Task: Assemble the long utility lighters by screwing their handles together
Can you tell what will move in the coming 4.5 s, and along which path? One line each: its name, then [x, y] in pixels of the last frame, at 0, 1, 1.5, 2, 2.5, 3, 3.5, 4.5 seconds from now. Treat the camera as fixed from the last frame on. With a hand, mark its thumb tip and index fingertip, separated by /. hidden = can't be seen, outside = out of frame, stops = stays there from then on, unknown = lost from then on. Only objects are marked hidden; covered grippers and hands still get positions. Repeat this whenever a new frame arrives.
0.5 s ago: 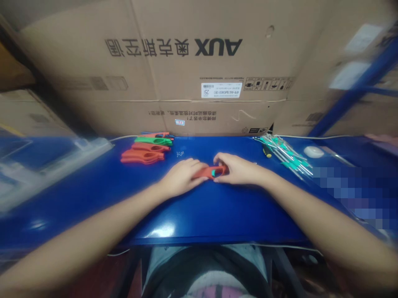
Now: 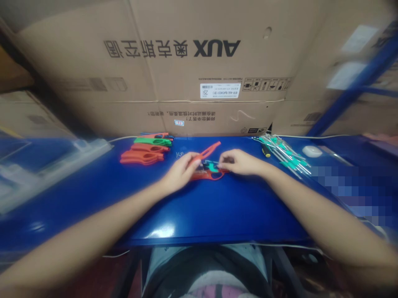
orange lighter handle cover half: [205, 154] [199, 165] [190, 148] [188, 157] [192, 165] [197, 164] [196, 165] [201, 166]
small dark igniter with wire: [213, 165] [216, 165] [217, 153] [217, 168] [217, 166] [216, 168] [218, 166] [222, 168]
left hand: [199, 160]/[201, 160] [203, 172]/[196, 172] [195, 154]/[191, 160] [203, 167]/[199, 158] [200, 168]/[200, 159] [204, 170]/[203, 164] [201, 168]/[197, 171] [208, 180]/[206, 167]
right hand: [218, 166]/[221, 169] [218, 165]/[222, 170] [222, 158]/[219, 154] [208, 172]/[203, 173] [210, 169]/[206, 172] [208, 171]/[206, 174] [207, 169]/[207, 174] [211, 172]/[225, 176]

